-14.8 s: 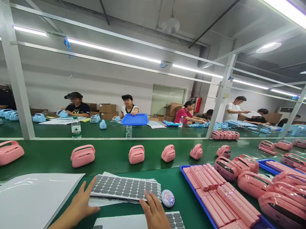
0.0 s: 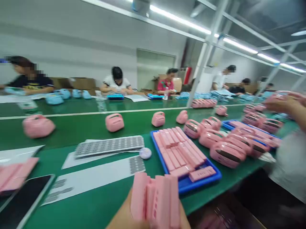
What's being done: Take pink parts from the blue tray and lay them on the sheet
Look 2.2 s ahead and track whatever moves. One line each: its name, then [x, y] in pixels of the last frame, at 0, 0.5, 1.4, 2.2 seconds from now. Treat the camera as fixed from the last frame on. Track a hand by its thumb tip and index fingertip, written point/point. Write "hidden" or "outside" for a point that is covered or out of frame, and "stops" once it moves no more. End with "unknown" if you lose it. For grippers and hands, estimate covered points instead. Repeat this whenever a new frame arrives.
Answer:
bunch of pink stick-shaped parts: [155, 200] [80, 184] [85, 180] outside
left hand: [155, 217]/[152, 188] [78, 174]/[84, 170] [84, 170]/[86, 155] outside
right hand: [158, 201]/[154, 192] [79, 173]/[95, 165] [80, 171]/[96, 160] outside

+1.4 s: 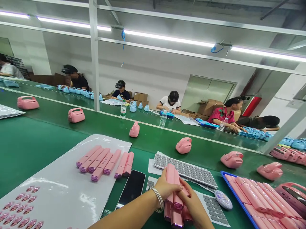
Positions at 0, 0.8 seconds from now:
bunch of pink stick-shaped parts: [175, 196] [114, 157]
left hand: [181, 188]/[169, 169] [121, 146]/[122, 140]
right hand: [176, 185]/[176, 177] [120, 148]/[123, 144]

